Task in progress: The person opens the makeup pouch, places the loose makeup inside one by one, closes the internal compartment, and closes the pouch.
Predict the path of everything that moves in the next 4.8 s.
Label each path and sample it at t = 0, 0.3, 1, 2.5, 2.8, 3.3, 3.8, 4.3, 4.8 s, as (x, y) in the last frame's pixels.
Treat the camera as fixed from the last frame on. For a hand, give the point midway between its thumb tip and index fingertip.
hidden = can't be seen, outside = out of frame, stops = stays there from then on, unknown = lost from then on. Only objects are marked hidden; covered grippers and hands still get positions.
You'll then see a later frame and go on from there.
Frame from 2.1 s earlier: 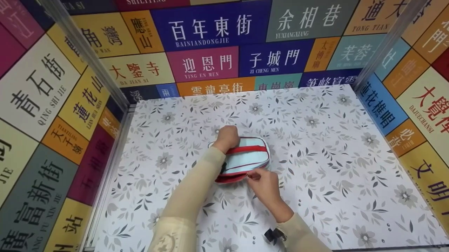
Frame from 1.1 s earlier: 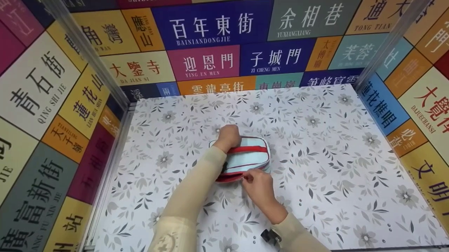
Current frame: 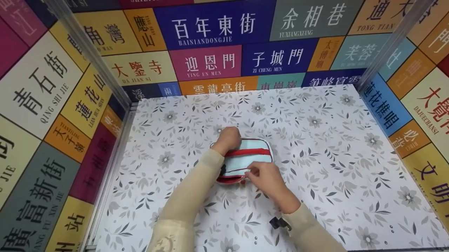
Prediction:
left hand: (241, 137) (243, 136) (243, 135) (241, 171) (244, 175) stops
right hand: (251, 167) (263, 134) (253, 135) (254, 137) (254, 137) (254, 137) (246, 136) stops

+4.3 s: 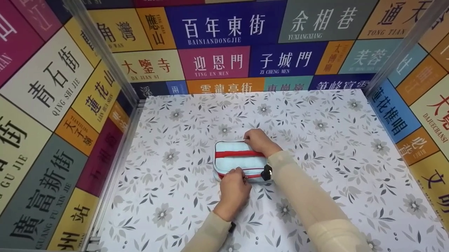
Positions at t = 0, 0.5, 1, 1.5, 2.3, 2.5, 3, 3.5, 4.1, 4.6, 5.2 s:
left hand: (249, 177) (251, 175) (247, 176) (247, 176) (235, 176) (232, 174) (226, 174) (224, 174) (222, 173) (221, 175) (216, 172)

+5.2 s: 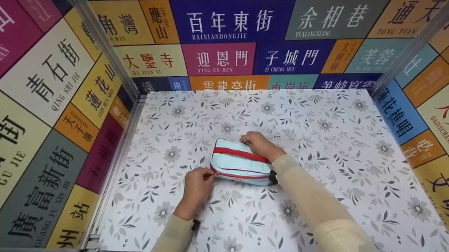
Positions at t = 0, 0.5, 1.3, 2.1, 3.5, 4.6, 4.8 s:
left hand: (219, 171) (213, 165) (210, 157) (212, 149) (217, 158) stops

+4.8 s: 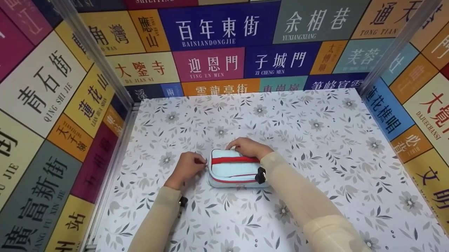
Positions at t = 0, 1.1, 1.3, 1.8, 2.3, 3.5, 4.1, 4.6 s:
left hand: (211, 161) (211, 153) (212, 152) (216, 148) (219, 146) (223, 144) (225, 145) (221, 144)

